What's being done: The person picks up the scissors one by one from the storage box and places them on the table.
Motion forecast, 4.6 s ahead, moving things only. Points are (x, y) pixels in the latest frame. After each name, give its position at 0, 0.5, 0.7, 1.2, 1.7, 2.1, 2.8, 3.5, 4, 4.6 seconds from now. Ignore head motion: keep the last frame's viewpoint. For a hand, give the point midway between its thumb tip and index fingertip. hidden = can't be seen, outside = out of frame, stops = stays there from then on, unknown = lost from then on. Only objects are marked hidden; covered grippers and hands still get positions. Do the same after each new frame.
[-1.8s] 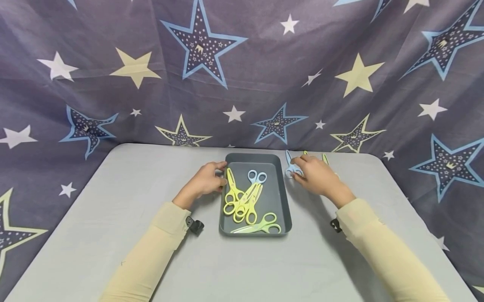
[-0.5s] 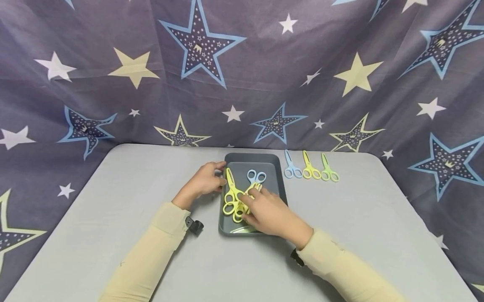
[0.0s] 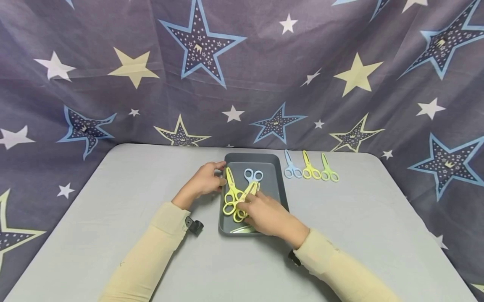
yellow scissors: (255, 192) (257, 188) (257, 187) (259, 186) (261, 185) (263, 186) (264, 186) (262, 181) (276, 167) (310, 151)
right hand: (236, 214) (244, 207) (241, 206) (245, 207) (248, 208) (251, 210) (253, 209) (253, 204) (265, 188) (294, 168)

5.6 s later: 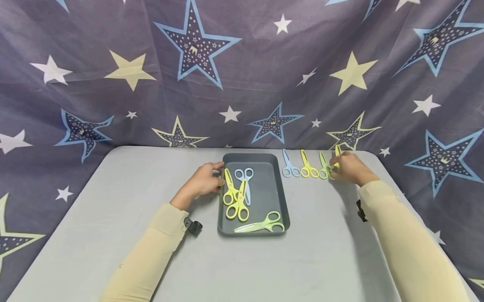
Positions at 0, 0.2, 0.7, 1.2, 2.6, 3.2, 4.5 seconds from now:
yellow scissors: (337, 158) (341, 160) (343, 162) (340, 163) (343, 168) stops
right hand: (323, 170) (326, 171) (331, 175) (330, 176) (302, 166) (267, 176) (229, 205)

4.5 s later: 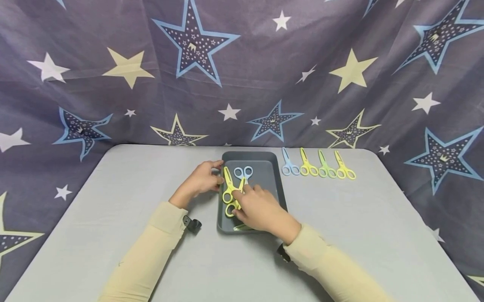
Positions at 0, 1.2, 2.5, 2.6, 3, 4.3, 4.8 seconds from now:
yellow scissors: (237, 200) (238, 192) (246, 187) (248, 185) (256, 179) (298, 177) (293, 186)
right hand: (228, 203) (224, 213) (234, 211) (236, 208) (245, 201) (284, 198) (284, 204)

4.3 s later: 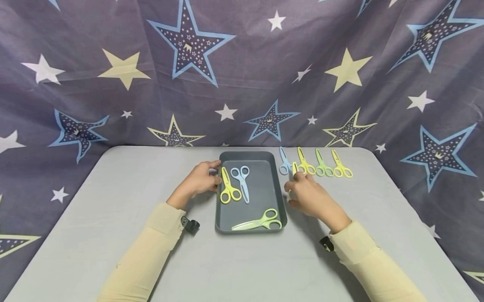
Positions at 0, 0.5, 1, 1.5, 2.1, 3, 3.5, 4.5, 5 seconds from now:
yellow scissors: (295, 176) (290, 186) stops
green scissors: (260, 222) (260, 222) (260, 222) (260, 222) (260, 222) (260, 222) (260, 222) (248, 210) (245, 210)
right hand: (282, 197) (282, 204) (282, 203) (282, 204) (282, 205) (272, 191) (262, 207) (252, 209) (252, 216)

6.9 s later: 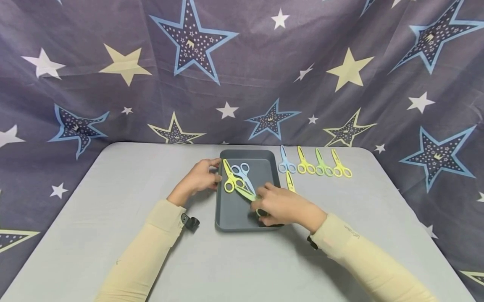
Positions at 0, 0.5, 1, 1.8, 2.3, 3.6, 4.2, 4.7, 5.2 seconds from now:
green scissors: (253, 198) (262, 185) (286, 174) (310, 183) (312, 187) (314, 197) stops
right hand: (252, 215) (257, 203) (276, 191) (295, 195) (298, 199) (293, 188) (261, 175) (235, 175) (223, 180)

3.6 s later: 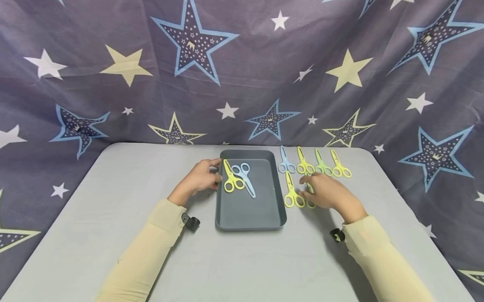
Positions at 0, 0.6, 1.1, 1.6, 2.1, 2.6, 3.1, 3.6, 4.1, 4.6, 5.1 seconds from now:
yellow scissors: (231, 178) (231, 178) (231, 178) (229, 177) (227, 177) (228, 176) (230, 175) (235, 172) (239, 167) (253, 160) (280, 162)
right hand: (293, 188) (261, 175) (235, 175) (223, 180) (221, 187) (222, 190) (223, 189) (227, 187) (233, 184) (247, 180) (272, 182)

